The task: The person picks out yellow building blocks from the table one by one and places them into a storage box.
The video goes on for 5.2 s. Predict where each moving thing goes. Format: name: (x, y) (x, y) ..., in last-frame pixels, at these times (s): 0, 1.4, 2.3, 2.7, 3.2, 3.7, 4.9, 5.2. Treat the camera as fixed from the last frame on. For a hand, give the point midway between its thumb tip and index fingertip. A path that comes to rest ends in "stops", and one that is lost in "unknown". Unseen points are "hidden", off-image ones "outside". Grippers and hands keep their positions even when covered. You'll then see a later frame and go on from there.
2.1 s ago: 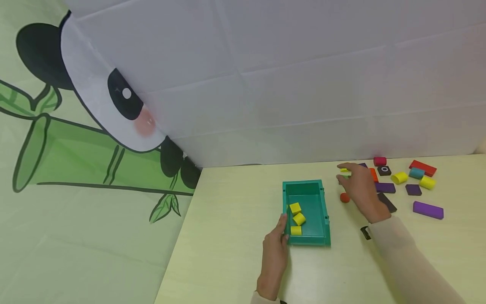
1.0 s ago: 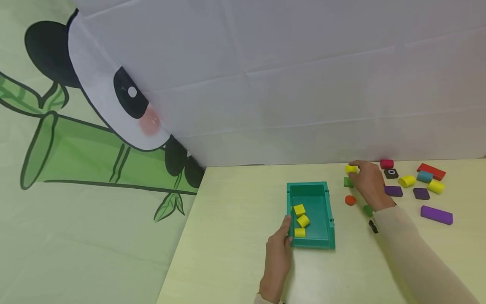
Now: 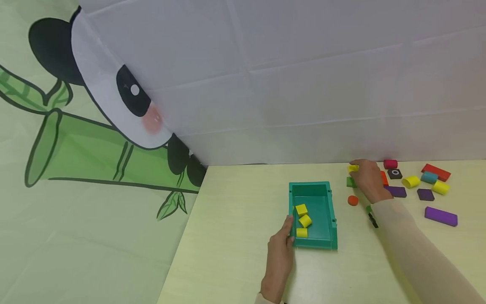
yellow half-round block: (353, 168) (351, 168) (350, 168) (349, 164) (344, 161) (339, 162) (320, 185) (316, 190)
right hand: (343, 168) (342, 168) (341, 168) (339, 163) (335, 162) (328, 163) (309, 184) (306, 190)

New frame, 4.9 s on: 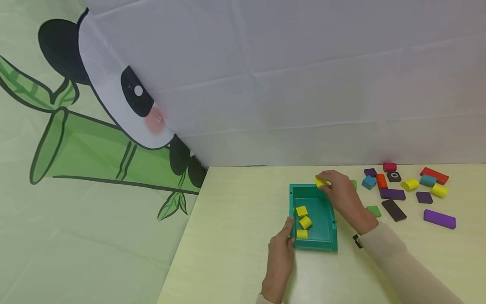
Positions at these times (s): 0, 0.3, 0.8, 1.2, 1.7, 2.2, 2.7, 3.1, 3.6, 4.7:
yellow half-round block: (321, 182) (318, 188) (314, 194) (311, 197) (310, 202) (309, 206) hidden hidden hidden hidden
right hand: (310, 183) (308, 188) (303, 194) (302, 196) (301, 200) (302, 205) stops

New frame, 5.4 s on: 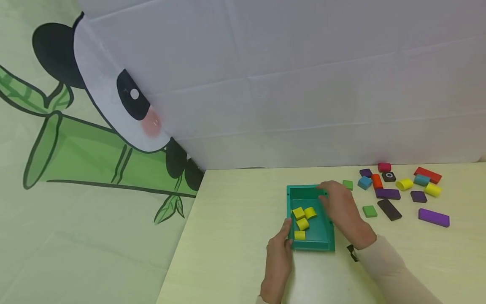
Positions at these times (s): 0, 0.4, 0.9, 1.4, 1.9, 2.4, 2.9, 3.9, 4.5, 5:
right hand: (311, 193) (328, 184) (346, 181) (362, 180) (376, 179) (386, 178) (392, 180) (392, 184) (394, 184) (388, 180)

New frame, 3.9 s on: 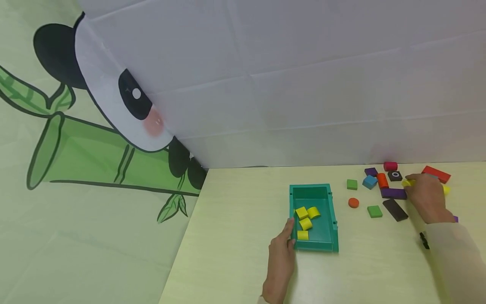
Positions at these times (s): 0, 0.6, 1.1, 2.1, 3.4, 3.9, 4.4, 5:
yellow cylinder block: (407, 183) (408, 183) (404, 180) (388, 179) (346, 189) (334, 196) (320, 205) (313, 215)
right hand: (398, 184) (400, 183) (394, 180) (377, 178) (337, 189) (325, 195) (311, 205) (306, 216)

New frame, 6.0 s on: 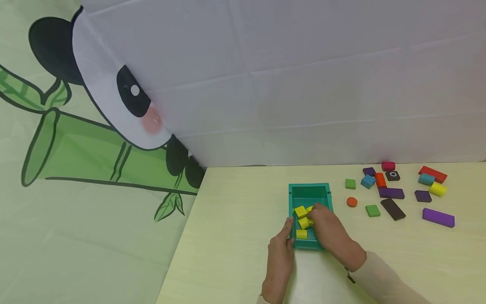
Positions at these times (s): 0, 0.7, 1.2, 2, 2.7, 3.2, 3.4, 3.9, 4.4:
yellow cylinder block: (311, 222) hidden hidden hidden hidden (321, 229) stops
right hand: (303, 221) (301, 221) (299, 220) (299, 220) (300, 214) (308, 204) (314, 198) (338, 189) (364, 195)

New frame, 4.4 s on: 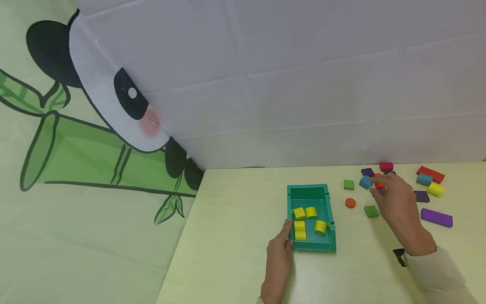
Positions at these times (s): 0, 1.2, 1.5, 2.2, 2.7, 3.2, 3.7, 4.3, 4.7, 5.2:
yellow cylinder block: (436, 189) (436, 189) (436, 189) (434, 180) (434, 180) (433, 179) (432, 180) (439, 178) (430, 172) (394, 171)
right hand: (363, 186) (414, 178) (421, 178) (431, 178) (430, 181) (425, 183) (422, 183) (430, 181) (418, 175) (380, 178)

